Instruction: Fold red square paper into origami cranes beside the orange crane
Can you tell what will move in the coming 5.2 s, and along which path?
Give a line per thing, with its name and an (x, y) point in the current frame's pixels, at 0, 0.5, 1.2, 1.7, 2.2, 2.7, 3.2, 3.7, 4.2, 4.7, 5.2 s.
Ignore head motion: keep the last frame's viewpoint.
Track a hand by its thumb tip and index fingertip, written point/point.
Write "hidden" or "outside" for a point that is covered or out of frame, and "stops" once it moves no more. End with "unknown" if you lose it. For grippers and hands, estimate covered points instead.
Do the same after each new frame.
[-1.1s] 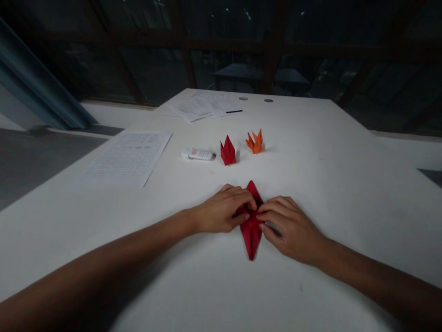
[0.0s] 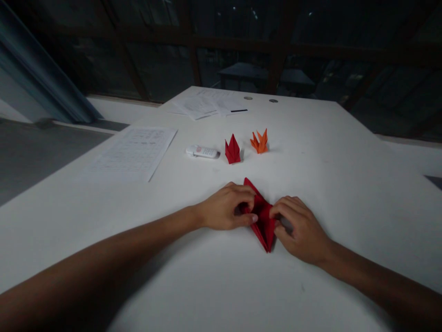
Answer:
red origami paper being folded: (261, 217) (261, 218) (261, 219) (261, 219) (260, 218) (256, 211) (252, 218) (253, 216) (261, 212) (263, 213) (258, 213)
left hand: (256, 220)/(248, 216) (252, 237)/(253, 220) (247, 233)/(255, 222) (251, 228)/(255, 221) (261, 214)/(261, 200) (255, 191)/(251, 201) (259, 186)/(250, 201) (256, 180)/(256, 196) (243, 206)/(264, 182) (246, 205)/(271, 184) (240, 203)/(260, 204)
right hand: (278, 222)/(273, 223) (282, 216)/(270, 204) (278, 217)/(264, 209) (276, 216)/(267, 216) (275, 206)/(273, 203) (269, 218)/(266, 205) (264, 228)/(255, 213) (267, 218)/(259, 214) (268, 217)/(265, 206) (268, 221)/(253, 206) (264, 223)/(251, 211)

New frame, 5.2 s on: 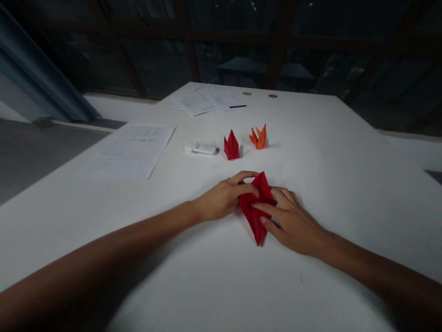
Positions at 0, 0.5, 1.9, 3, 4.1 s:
left hand: (240, 198)/(259, 199) (246, 201)/(260, 190) (252, 202)/(257, 169) (258, 212)/(246, 204) (256, 219)/(259, 218)
right hand: (263, 217)/(251, 205) (263, 220)/(252, 209) (271, 205)/(265, 191) (267, 207)/(264, 198) (263, 218)/(260, 217)

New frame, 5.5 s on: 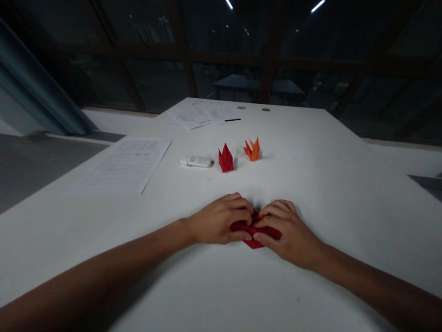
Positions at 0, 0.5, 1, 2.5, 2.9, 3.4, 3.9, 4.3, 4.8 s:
red origami paper being folded: (255, 231) (255, 232) (255, 217) (253, 218) (254, 221) (254, 221) (256, 222) (254, 225) (254, 225)
left hand: (252, 240)/(251, 229) (250, 237)/(252, 219) (249, 223)/(248, 219) (251, 230)/(246, 229) (249, 228)/(248, 224) (249, 229)/(246, 223) (248, 228)/(255, 211) (250, 228)/(253, 225) (253, 236)/(254, 225)
right hand: (255, 236)/(255, 231) (257, 228)/(254, 222) (265, 223)/(259, 224) (260, 229)/(256, 230) (264, 226)/(251, 225) (263, 227)/(257, 220) (263, 220)/(257, 219) (262, 225)/(258, 226) (260, 229)/(257, 228)

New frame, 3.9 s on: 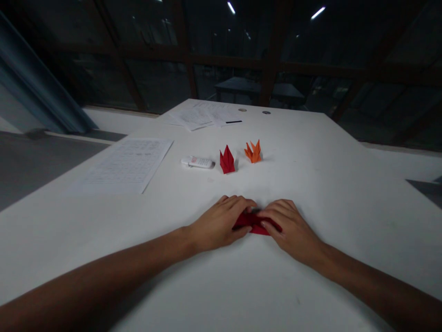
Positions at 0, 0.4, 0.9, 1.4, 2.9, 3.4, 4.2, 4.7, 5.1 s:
red origami paper being folded: (256, 222) (255, 226) (254, 225) (254, 222) (256, 225) (259, 212) (260, 210) (260, 212) (259, 214)
left hand: (249, 229)/(256, 212) (250, 228)/(253, 226) (254, 236)/(254, 226) (252, 229)/(253, 226) (251, 225)/(254, 213) (263, 223)/(249, 216) (259, 217)/(253, 224) (257, 213)/(244, 208) (257, 212)/(253, 216)
right hand: (263, 221)/(257, 219) (263, 226)/(258, 226) (260, 230)/(257, 229) (260, 227)/(255, 227) (265, 222)/(259, 227) (263, 215)/(268, 214) stops

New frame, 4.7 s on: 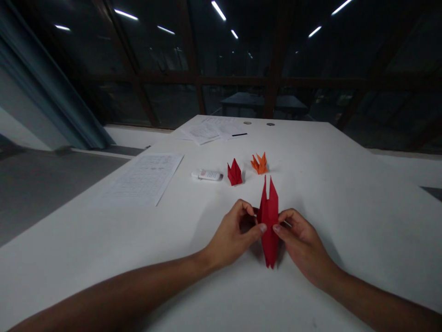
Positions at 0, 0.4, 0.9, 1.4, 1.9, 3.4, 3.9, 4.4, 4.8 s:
red origami paper being folded: (269, 223) (267, 225) (265, 228) (268, 235) (271, 235) (270, 239) (270, 241) (269, 241) (267, 235)
left hand: (266, 225)/(253, 220) (266, 224)/(262, 227) (265, 221)/(256, 207) (267, 227)/(261, 202) (263, 232)/(270, 223) (263, 240)/(273, 225) (264, 238)/(271, 226) (264, 232)/(270, 224) (266, 234)/(267, 231)
right hand: (275, 225)/(278, 223) (274, 225)/(278, 225) (272, 225)/(273, 216) (272, 223)/(274, 226) (279, 217)/(275, 215) (279, 229)/(276, 224) (278, 229)/(271, 219) (277, 232)/(271, 220) (273, 236)/(268, 229)

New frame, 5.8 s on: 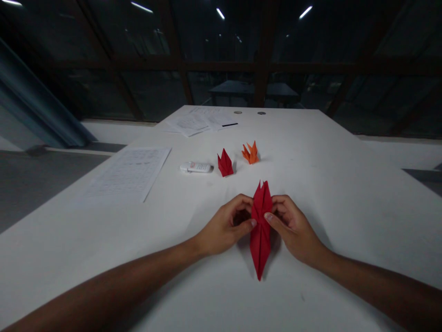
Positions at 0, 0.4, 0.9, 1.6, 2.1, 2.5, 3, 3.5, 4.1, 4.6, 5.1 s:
red origami paper being folded: (261, 229) (260, 230) (259, 240) (256, 237) (259, 221) (259, 215) (259, 213) (262, 200) (262, 202) (265, 213) (269, 229)
left hand: (260, 221)/(258, 211) (259, 215)/(256, 196) (258, 214)/(254, 219) (253, 205)/(249, 200) (261, 229)/(258, 206) (257, 220)/(262, 210) (251, 227)/(261, 217) (255, 227)/(262, 217) (259, 225)/(251, 197) (260, 228)/(259, 214) (260, 244)/(268, 226)
right hand: (266, 214)/(265, 205) (265, 214)/(265, 194) (263, 214)/(259, 215) (259, 230)/(259, 197) (262, 225)/(259, 213) (262, 223)/(261, 212) (267, 226)/(261, 219) (268, 215)/(270, 205) (268, 213)/(268, 209) (271, 217)/(270, 212) (270, 225)/(269, 216)

